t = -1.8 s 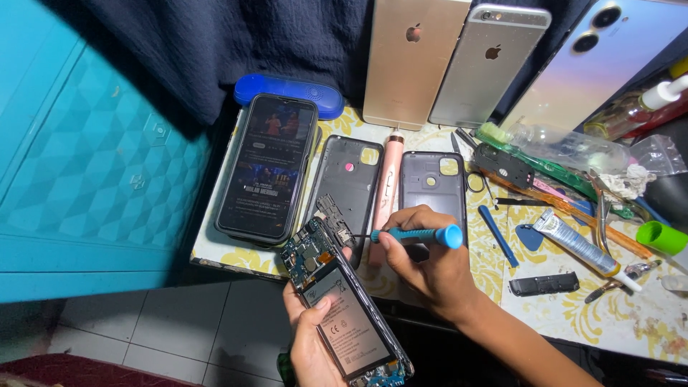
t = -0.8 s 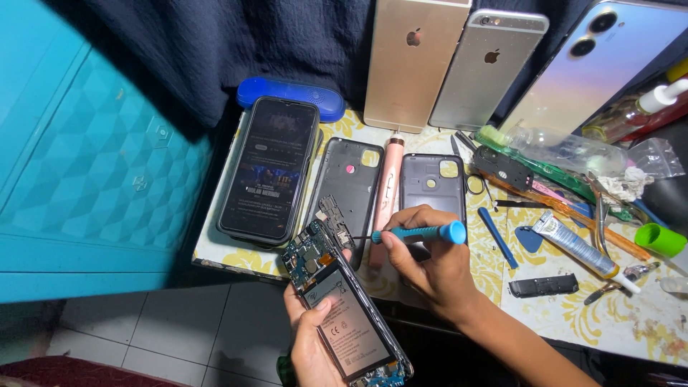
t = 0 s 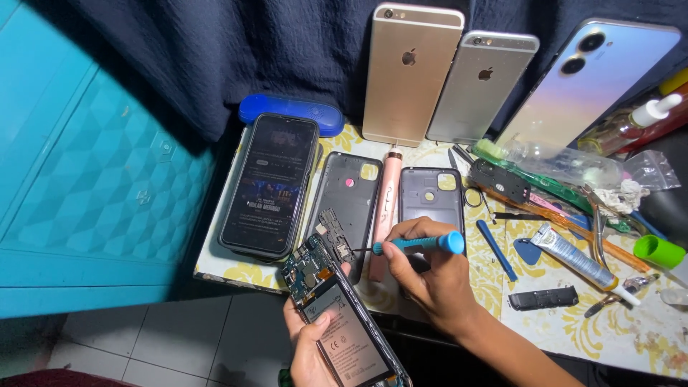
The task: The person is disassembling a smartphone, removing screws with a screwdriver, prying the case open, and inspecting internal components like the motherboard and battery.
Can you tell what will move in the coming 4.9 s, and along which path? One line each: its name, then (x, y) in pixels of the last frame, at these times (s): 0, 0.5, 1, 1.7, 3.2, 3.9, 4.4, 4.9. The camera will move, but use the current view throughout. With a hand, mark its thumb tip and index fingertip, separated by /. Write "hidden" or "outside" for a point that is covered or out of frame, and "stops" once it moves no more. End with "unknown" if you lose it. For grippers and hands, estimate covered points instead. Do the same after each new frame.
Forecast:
opened smartphone with exposed battery and motherboard: (341, 320) (342, 321) (341, 320) (339, 323) (339, 319) (334, 323) (324, 331) (318, 332)
blue screwdriver: (417, 245) (411, 250) (413, 243) (413, 245) (410, 244) (374, 276) (353, 288) (346, 286)
left hand: (325, 326)/(310, 278) (326, 325)/(309, 278) (325, 326)/(310, 278) (324, 327)/(307, 278) (320, 323)/(308, 275) (319, 333)/(307, 291) (313, 343)/(296, 297) (307, 346)/(290, 297)
right hand: (385, 253)/(403, 239) (379, 258)/(403, 237) (383, 254)/(395, 240) (383, 255)/(393, 248) (381, 257)/(389, 247) (383, 282)/(357, 261) (362, 270)/(344, 255) (358, 270)/(346, 256)

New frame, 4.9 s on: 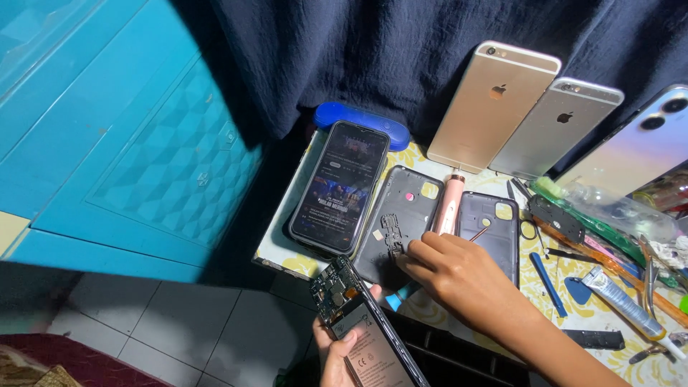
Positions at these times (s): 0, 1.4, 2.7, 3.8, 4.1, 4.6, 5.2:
opened smartphone with exposed battery and motherboard: (364, 332) (508, 321) (439, 318) (442, 315) (464, 307) (494, 320) (495, 318)
blue screwdriver: (405, 291) (568, 248) (567, 243) (595, 235) (598, 220) (535, 312) (565, 300)
black motherboard cover with camera lens: (557, 219) hidden (546, 210) (554, 213) (560, 209) (496, 251) (489, 252)
left hand: (354, 344)/(338, 294) (505, 317)/(482, 264) (430, 316)/(405, 266) (435, 309)/(410, 257) (458, 300)/(432, 248) (480, 298)/(467, 257) (464, 276)/(471, 262)
right hand: (419, 278)/(409, 262) (550, 257)/(540, 242) (568, 262)/(558, 248) (588, 255)/(585, 234) (603, 235)/(605, 215) (548, 285)/(533, 265) (535, 284)/(524, 257)

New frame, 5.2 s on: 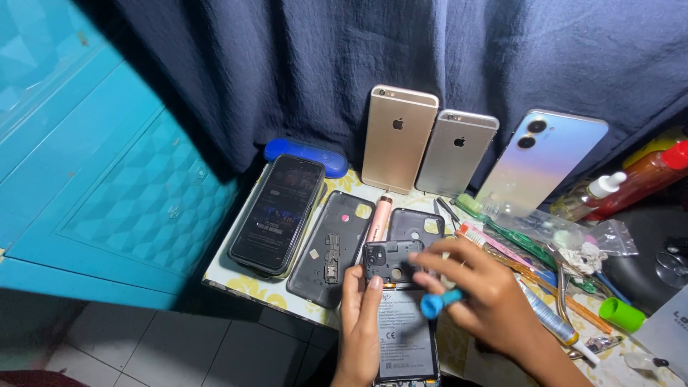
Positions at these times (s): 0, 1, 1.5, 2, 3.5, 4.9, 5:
opened smartphone with exposed battery and motherboard: (403, 320) (410, 326) (376, 330) (312, 334) (369, 342) (422, 296) (423, 296)
blue screwdriver: (447, 298) (463, 259) (586, 208) (542, 216) (521, 261) (432, 322) (431, 324)
black motherboard cover with camera lens: (394, 261) (406, 271) (520, 210) (499, 241) (478, 248) stops
left hand: (376, 284)/(385, 272) (390, 291)/(392, 277) (370, 314)/(352, 281) (307, 322)/(290, 290) (365, 332)/(352, 296) (403, 280)/(402, 234) (403, 283)/(399, 236)
right hand: (425, 286)/(414, 262) (433, 274)/(425, 250) (547, 207)/(546, 198) (523, 228)/(520, 219) (535, 277)/(535, 260) (438, 300)/(428, 282) (437, 301)/(427, 284)

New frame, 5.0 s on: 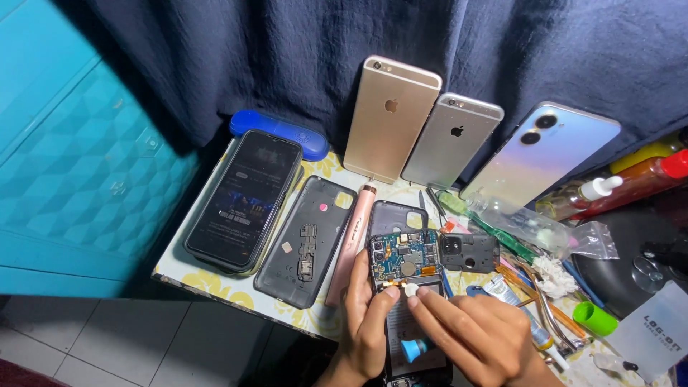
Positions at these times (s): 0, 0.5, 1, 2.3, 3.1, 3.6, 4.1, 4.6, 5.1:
opened smartphone with exposed battery and motherboard: (411, 312) (410, 316) (409, 316) (414, 326) (417, 326) (421, 328) (414, 327) (417, 331) (423, 332)
blue screwdriver: (420, 346) (428, 349) (484, 291) (455, 349) (463, 345) (445, 356) (493, 342) (495, 298) (487, 295)
small round fingerprint sensor with flex cable: (410, 289) (415, 289) (433, 271) (425, 298) (419, 294) (415, 291) hidden hidden hidden
left hand: (389, 296)/(386, 240) (392, 292)/(390, 246) (399, 289)/(390, 249) (407, 303)/(390, 261) (395, 299)/(393, 268) (398, 303)/(397, 272) (396, 295)/(388, 265) (406, 306)/(392, 276) (415, 312)/(398, 278)
right hand: (427, 319)/(417, 300) (435, 318)/(427, 301) (445, 289)/(440, 270) (430, 326)/(432, 301) (439, 315)/(434, 284) (422, 328)/(415, 299) (441, 306)/(440, 289) (440, 305)/(439, 266) (438, 304)/(431, 283)

